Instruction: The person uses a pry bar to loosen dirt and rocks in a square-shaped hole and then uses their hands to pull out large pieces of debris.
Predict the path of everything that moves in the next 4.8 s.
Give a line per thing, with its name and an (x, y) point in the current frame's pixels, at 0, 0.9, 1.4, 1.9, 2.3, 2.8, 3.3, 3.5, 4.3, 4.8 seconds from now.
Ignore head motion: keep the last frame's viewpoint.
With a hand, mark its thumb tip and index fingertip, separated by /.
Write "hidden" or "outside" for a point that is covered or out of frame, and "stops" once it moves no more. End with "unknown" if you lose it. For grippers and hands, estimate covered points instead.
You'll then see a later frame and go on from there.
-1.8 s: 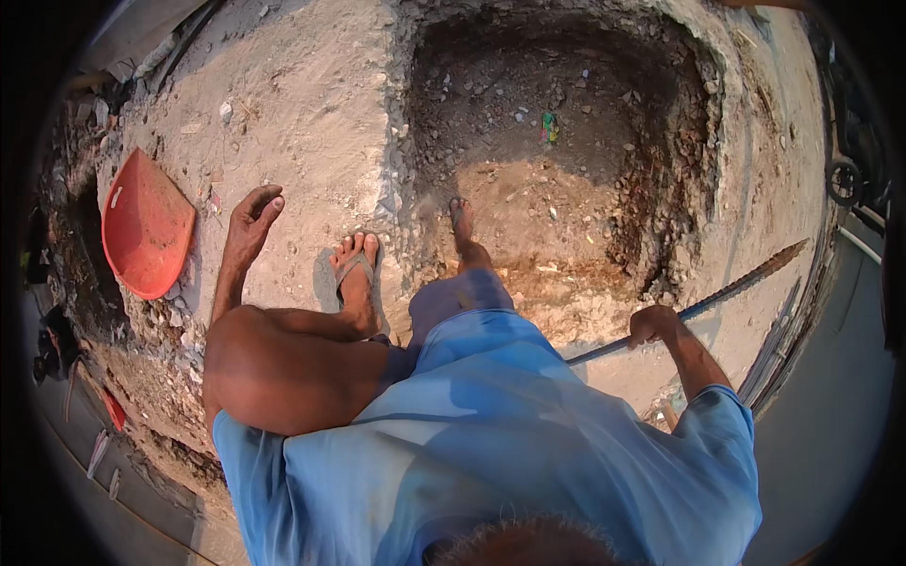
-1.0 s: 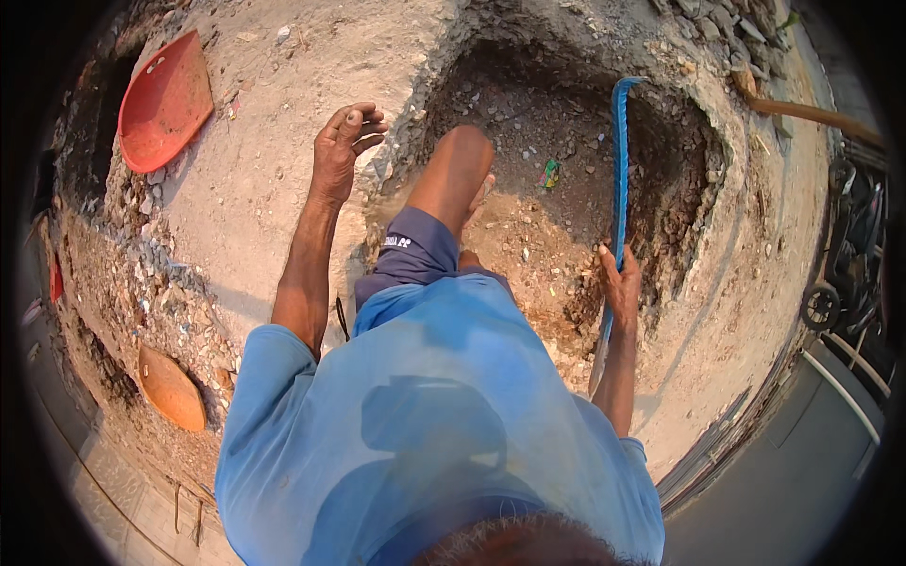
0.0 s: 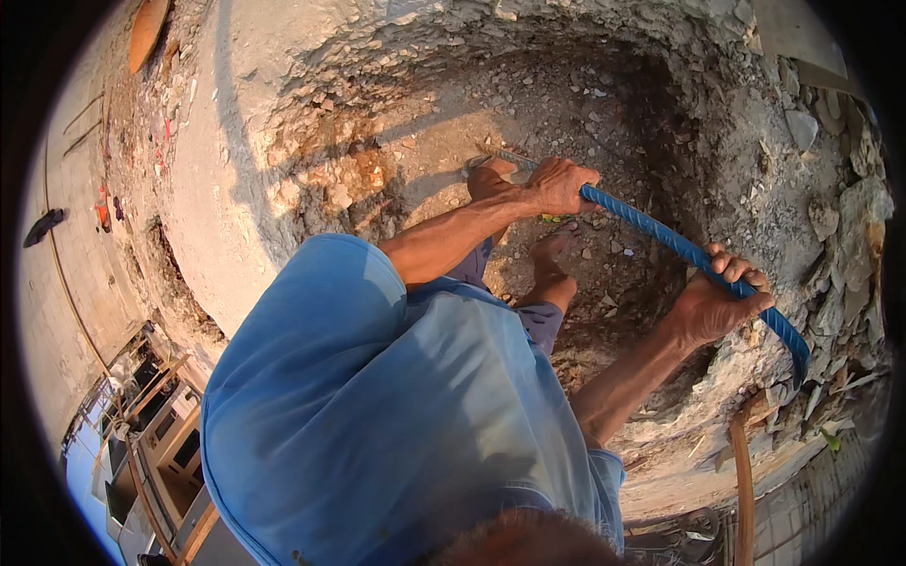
blue ribbed steel pry bar: (637, 219) (548, 116) (545, 111) (522, 119) (540, 116) (521, 131) (512, 114) (525, 110) (483, 104) (518, 112)
left hand: (596, 217)/(581, 200) (532, 124)/(520, 121) (521, 117)/(512, 120) (494, 127)/(488, 126) (518, 119)/(510, 117) (494, 136)/(487, 133) (488, 120)/(482, 122) (504, 115)/(498, 115) (458, 113)/(454, 111) (496, 117)/(490, 119)
right hand: (766, 304)/(747, 285) (642, 99)/(636, 114) (676, 96)/(674, 114) (618, 99)/(612, 108) (659, 116)/(654, 132) (623, 110)/(621, 124) (613, 89)/(610, 104) (639, 103)/(638, 120) (561, 70)/(561, 85) (620, 84)/(620, 103)

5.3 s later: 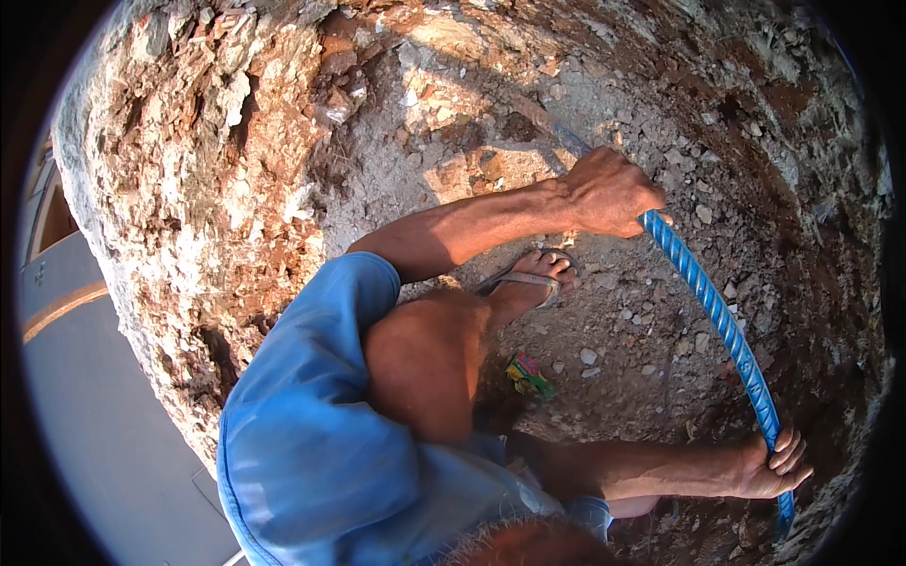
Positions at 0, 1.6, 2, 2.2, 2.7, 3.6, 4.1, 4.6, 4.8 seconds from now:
blue ribbed steel pry bar: (678, 253) (574, 224) (640, 182) (615, 217) (623, 189) (641, 180) (643, 261) (549, 244) (637, 228)
left hand: (646, 227)/(624, 209) (524, 188)/(513, 181) (590, 151)/(577, 145) (566, 176)/(553, 168) (573, 155)/(556, 147) (590, 145)/(585, 137) (604, 222)/(584, 215) (493, 219)/(484, 212) (595, 199)/(578, 191)
right hand: (811, 465)/(779, 475) (769, 322)/(739, 342) (808, 343)/(778, 361) (782, 340)/(752, 358) (793, 322)/(762, 340) (822, 364)/(789, 381) (826, 440)/(794, 455) (756, 293)/(731, 319) (836, 455)/(800, 467)

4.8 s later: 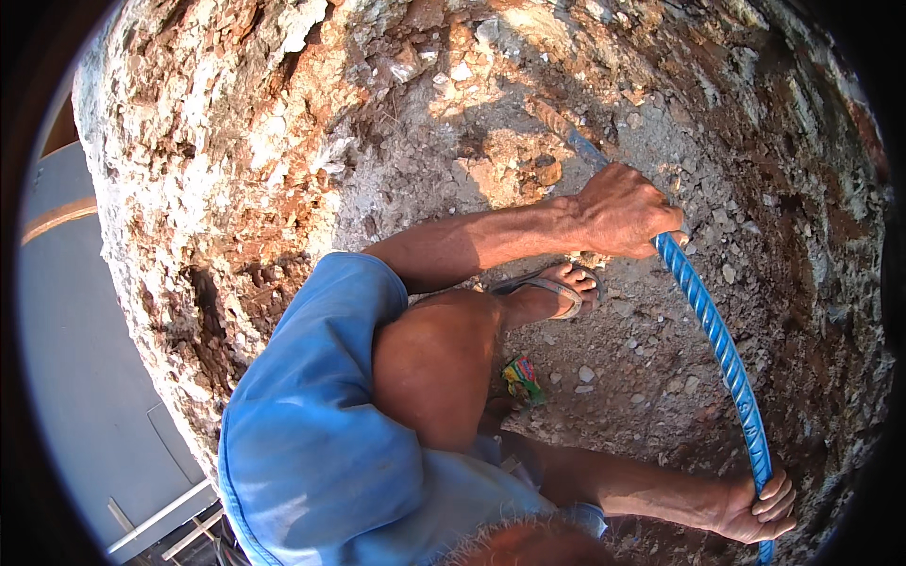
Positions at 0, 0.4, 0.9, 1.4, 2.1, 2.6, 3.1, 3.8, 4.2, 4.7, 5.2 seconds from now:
blue ribbed steel pry bar: (687, 277) (641, 212) (647, 243) (614, 300) (600, 286) (579, 250) (594, 220) (577, 235) (594, 241) (614, 253) (582, 261)
left hand: (650, 236)/(638, 223) (577, 170)/(571, 163) (615, 188)/(597, 176) (563, 254)/(560, 242) (556, 245)/(552, 234) (517, 211)/(510, 203) (538, 178)/(527, 168) (504, 203)/(496, 194) (538, 204)/(528, 191) (561, 215)/(554, 203) (512, 233)/(509, 220)
right hand: (797, 509)/(766, 513) (775, 335)/(749, 344) (784, 449)/(745, 456) (764, 440)/(736, 445) (747, 392)/(721, 406) (742, 322)/(716, 343) (770, 321)/(740, 344) (745, 302)/(719, 327) (779, 369)/(743, 388) (800, 408)/(768, 423) (774, 329)/(748, 352)

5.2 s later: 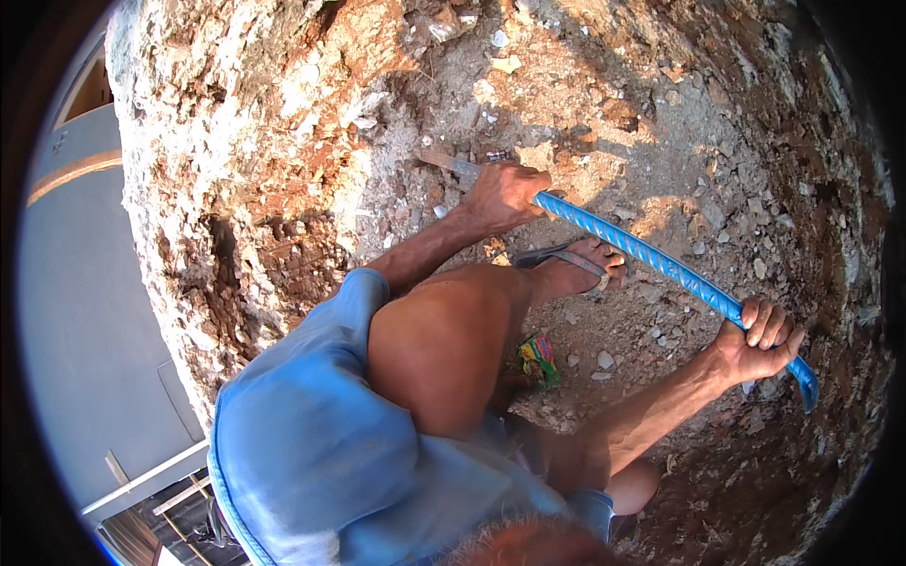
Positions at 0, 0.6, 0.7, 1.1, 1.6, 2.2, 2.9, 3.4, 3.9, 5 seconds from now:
blue ribbed steel pry bar: (612, 233) (581, 195) (580, 201) (633, 203) (622, 214) (624, 214) (609, 213) (598, 215) (614, 259) (696, 308)
left hand: (541, 202)/(539, 188) (514, 182)/(510, 160) (516, 189)/(511, 165) (584, 180)/(576, 162) (565, 189)/(557, 173) (568, 189)/(547, 174) (523, 183)/(514, 172) (527, 188)/(514, 180) (554, 243)/(541, 229) (656, 247)/(660, 233)
right hand: (802, 327)/(774, 349) (737, 247)/(715, 264) (743, 263)/(718, 281) (824, 347)/(795, 363) (819, 335)/(789, 354) (826, 332)/(796, 360) (782, 269)/(753, 295) (781, 280)/(752, 304) (784, 326)/(761, 351) (765, 484)/(746, 480)

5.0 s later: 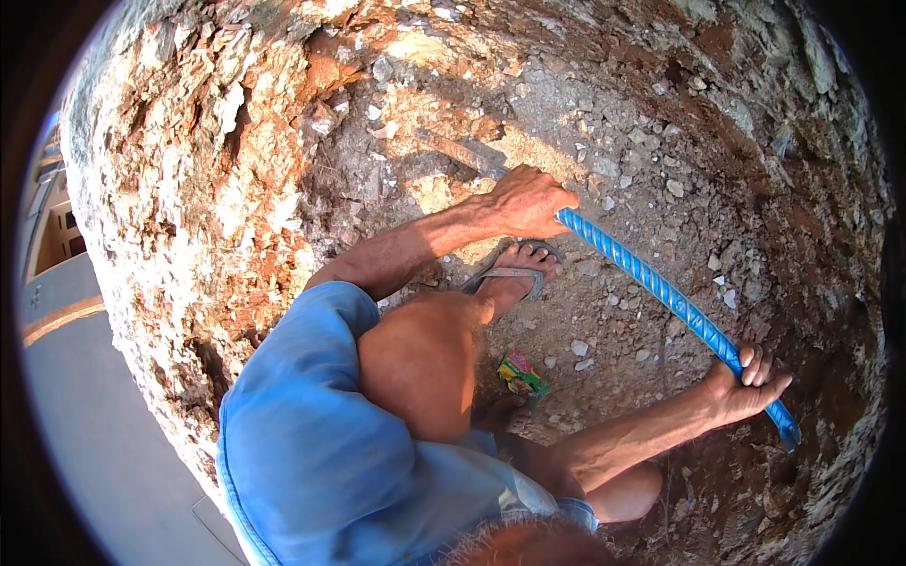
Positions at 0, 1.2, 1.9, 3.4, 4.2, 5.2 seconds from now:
blue ribbed steel pry bar: (620, 255) (668, 238) (680, 269) (627, 291) (612, 293) (730, 353)
left hand: (563, 223)/(562, 210) (634, 190)/(608, 177) (643, 226)/(623, 208) (571, 252)/(569, 244) (552, 261)/(547, 248) (706, 320)/(697, 294)
right hand: (790, 377)/(768, 385) (811, 487)/(772, 489) (807, 518)/(774, 518) (781, 407)/(755, 421) (788, 406)/(757, 420) unknown

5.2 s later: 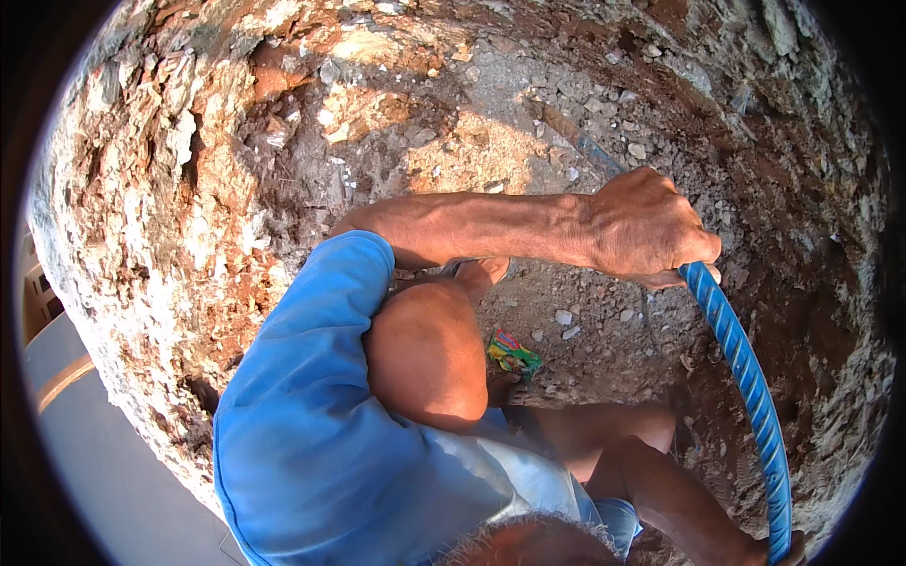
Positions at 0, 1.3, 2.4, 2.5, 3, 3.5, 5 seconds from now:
blue ribbed steel pry bar: (711, 297) (631, 212) (679, 196) (688, 197) (717, 286) (688, 243) (739, 293)
left hand: (681, 269)/(669, 246) (578, 175)/(580, 169) (625, 162)/(615, 152) (632, 162)/(628, 156) (699, 271)/(684, 249) (636, 204)/(632, 200) (722, 277)/(714, 254)

